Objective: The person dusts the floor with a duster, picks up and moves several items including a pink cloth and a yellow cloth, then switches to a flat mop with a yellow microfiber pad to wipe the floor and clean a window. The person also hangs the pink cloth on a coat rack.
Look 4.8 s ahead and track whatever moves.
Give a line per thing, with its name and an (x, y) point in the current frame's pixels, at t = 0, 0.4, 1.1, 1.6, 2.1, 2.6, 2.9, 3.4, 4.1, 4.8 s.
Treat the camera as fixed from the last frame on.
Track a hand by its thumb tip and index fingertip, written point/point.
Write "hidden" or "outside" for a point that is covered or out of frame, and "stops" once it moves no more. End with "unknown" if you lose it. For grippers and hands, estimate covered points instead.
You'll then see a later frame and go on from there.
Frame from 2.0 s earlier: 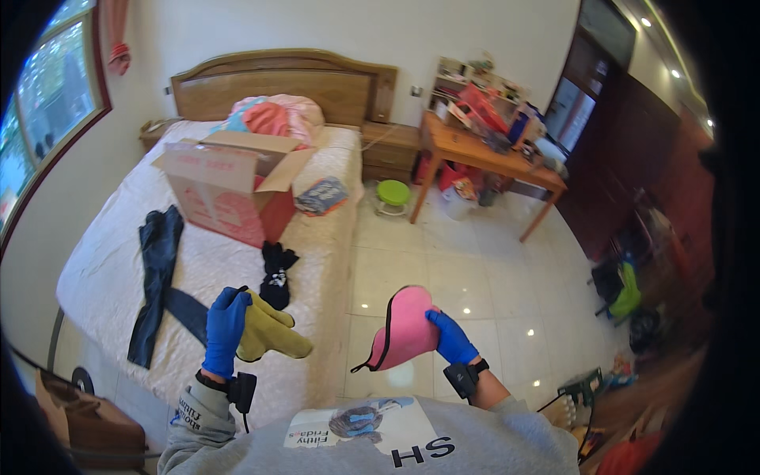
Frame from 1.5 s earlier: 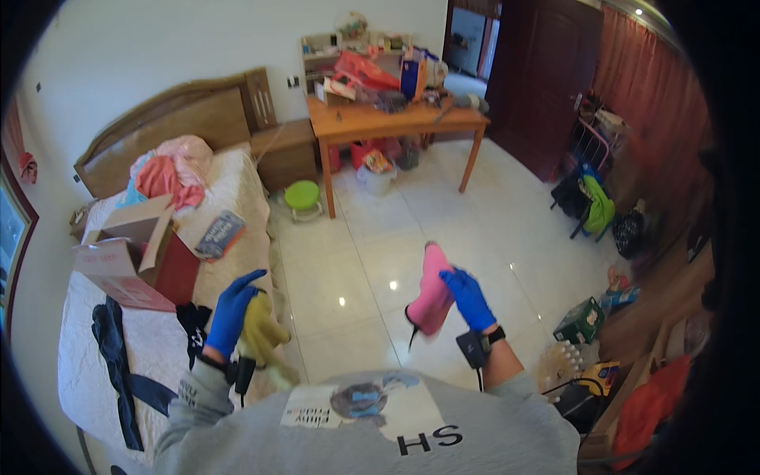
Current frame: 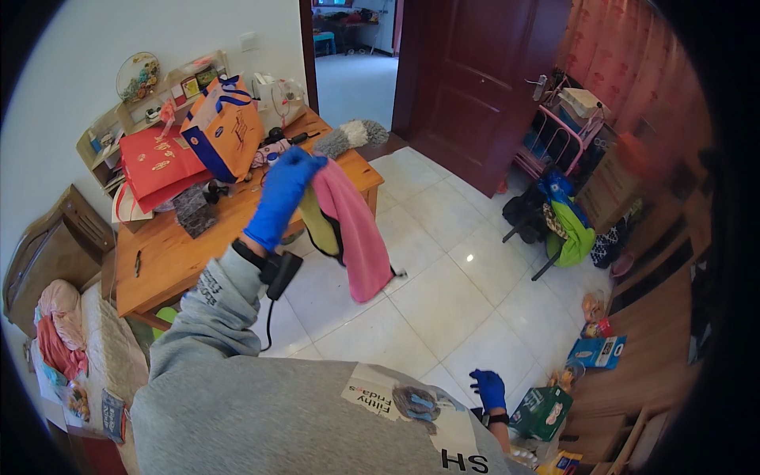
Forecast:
pink cloth: (359, 234) (365, 151) (353, 161) stops
yellow cloth: (318, 224) (343, 146) (336, 178) stops
gray and white fluffy duster: (346, 138) (346, 138) (346, 138) (341, 147) (332, 132) (326, 160) (323, 131) (343, 74) (361, 70) (393, 74)
left hand: (319, 159)/(314, 168) (335, 114)/(328, 122) (338, 138)/(327, 135) (329, 149)/(326, 145) (335, 137)/(327, 130) (310, 178)/(299, 175) (309, 149)/(303, 144) (331, 92)/(327, 85) (354, 85)/(350, 84) (380, 105)/(374, 101)
right hand: (478, 372)/(474, 375) (495, 278)/(490, 281) (499, 227)/(496, 232) (473, 155)/(473, 159) (407, 114)/(408, 120) (410, 115)/(413, 119) (383, 94)/(380, 96) (376, 49)/(373, 39) (425, 102)/(421, 99) (407, 50)/(405, 49)

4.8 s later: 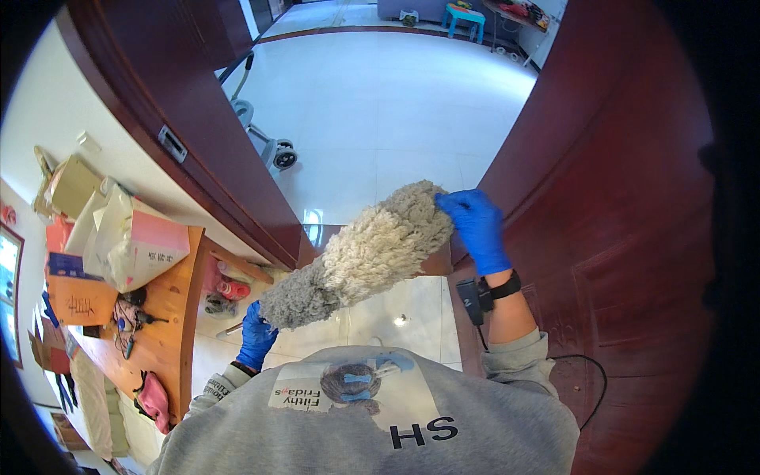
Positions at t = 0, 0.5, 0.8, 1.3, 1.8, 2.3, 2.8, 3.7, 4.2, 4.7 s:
gray and white fluffy duster: (354, 261) (342, 296) (330, 301) (277, 328) (257, 334) (280, 377) (264, 421) (221, 401) (230, 400) (212, 398)
left hand: (278, 317)/(272, 303) (270, 355)/(263, 340) (264, 366)/(261, 353) (253, 382)/(255, 387) (250, 415)/(255, 420) (268, 450)/(269, 457) (261, 455)/(263, 461) (240, 462)/(244, 472) (245, 466)/(252, 471) (236, 464)/(244, 469)
right hand: (450, 197)/(450, 188) (437, 236)/(428, 233) (453, 223)/(445, 224) (381, 312)/(389, 273) (459, 319)/(458, 295) (448, 295)/(435, 288) (310, 369)/(306, 351) (270, 363)/(266, 354) (232, 376)/(224, 366) (282, 319)/(285, 314)

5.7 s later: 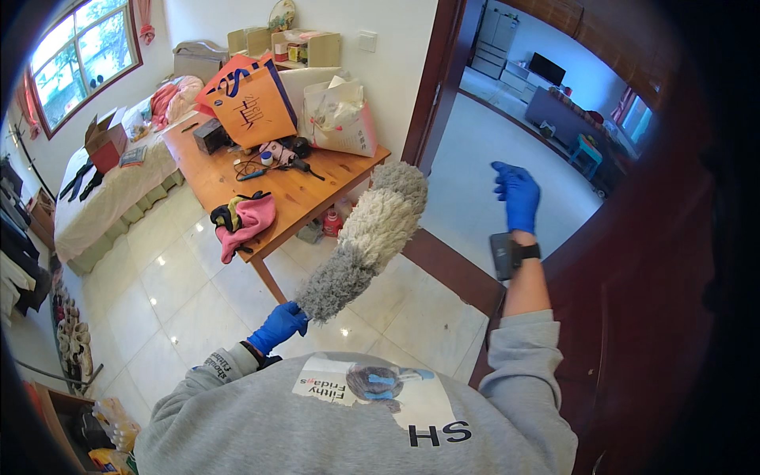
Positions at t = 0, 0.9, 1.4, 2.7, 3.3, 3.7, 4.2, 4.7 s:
gray and white fluffy duster: (368, 241) (378, 255) (373, 255) (351, 239) (363, 251) (345, 244) (370, 241) (374, 256)
left hand: (309, 315)/(306, 322) (308, 314)/(304, 308) (297, 312)/(295, 309) (288, 317)/(289, 309) (286, 312)/(292, 306) (281, 311)/(280, 297) (293, 304)/(288, 299) (298, 300)/(293, 297)
right hand: (496, 168)/(489, 168) (416, 222)/(417, 217) (414, 233)/(414, 227) (469, 162)/(462, 163) (414, 207)/(409, 199) (461, 194)/(457, 193) (426, 212)/(424, 210) (408, 239)/(406, 231)

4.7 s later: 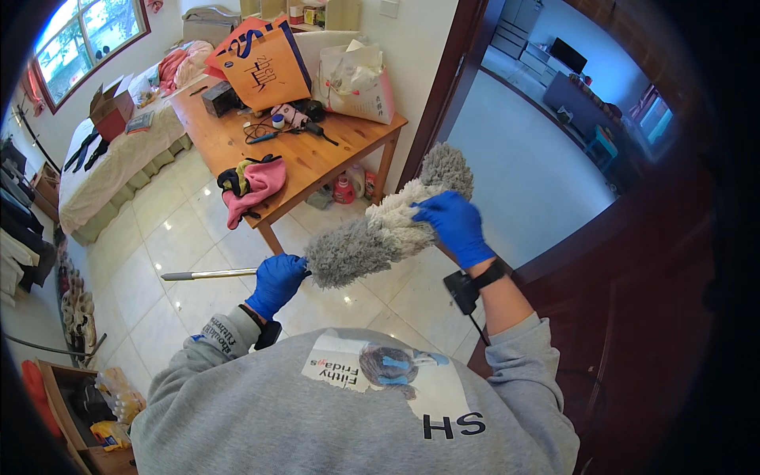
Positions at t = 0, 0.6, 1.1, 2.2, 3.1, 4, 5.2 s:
gray and white fluffy duster: (389, 228) (390, 229) (364, 204) (380, 214) (385, 220) (378, 207) (353, 233)
left hand: (307, 271)/(301, 267) (311, 265)/(309, 262) (299, 261)/(297, 247) (297, 258)/(298, 253) (300, 270)/(297, 252) (296, 265)/(297, 276) (286, 298)/(284, 310)
right hand: (427, 213)/(424, 204) (432, 228)/(438, 195) (468, 197)/(472, 182) (417, 196)/(424, 173) (470, 179)/(470, 182) (488, 161)/(489, 161) (491, 206)/(492, 188)

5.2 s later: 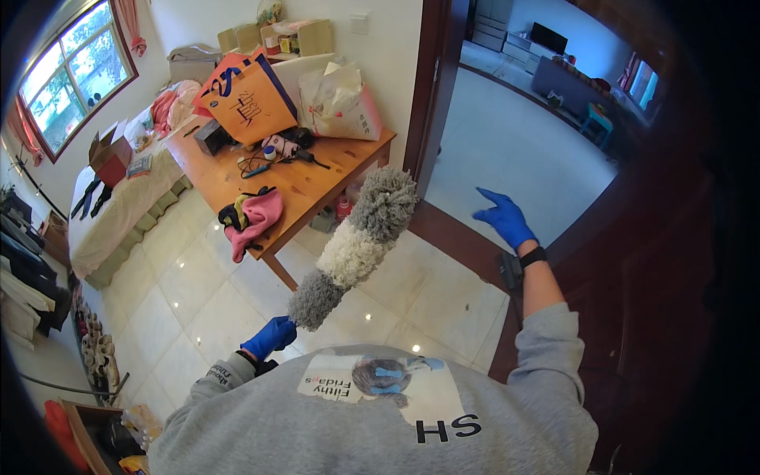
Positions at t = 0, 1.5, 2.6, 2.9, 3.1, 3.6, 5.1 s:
gray and white fluffy duster: (351, 252) (333, 256) (368, 238) (337, 269) (381, 257) (367, 253) (344, 264)
left hand: (294, 322)/(293, 333) (288, 330)/(290, 343) (311, 303)/(314, 313) (272, 316)/(278, 318) (308, 301)/(310, 298) (297, 307)/(302, 307) (268, 294)/(270, 283)
right hand: (482, 205)/(481, 188) (504, 157)/(497, 152) (368, 257)/(354, 234) (515, 200)/(517, 201) (385, 252)/(385, 227) (387, 261)/(385, 240) (441, 254)/(442, 247)

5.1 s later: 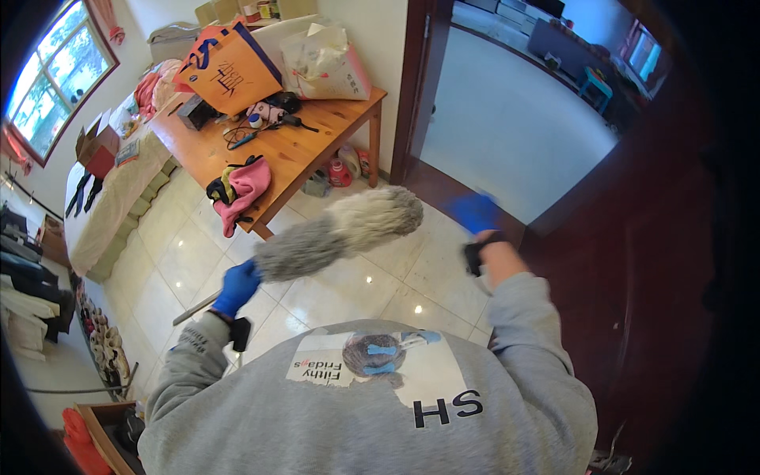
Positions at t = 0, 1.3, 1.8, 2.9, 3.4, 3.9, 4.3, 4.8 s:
gray and white fluffy duster: (338, 232) (315, 219) (390, 260) (397, 258) (351, 238) (354, 247) (313, 181) (248, 113)
left hand: (261, 269)/(262, 257) (264, 280)/(262, 267) (321, 281)/(319, 267) (325, 290)/(323, 297) (299, 286)/(298, 286) (276, 272)/(278, 262) (259, 255)/(263, 257) (251, 226)/(252, 221)
right hand: (440, 218)/(441, 209) (511, 246)/(515, 249) (366, 280)/(363, 256) (383, 274)/(385, 240) (456, 249)/(463, 242) (454, 249)/(459, 249) (469, 213)/(467, 204) (443, 238)/(446, 232)

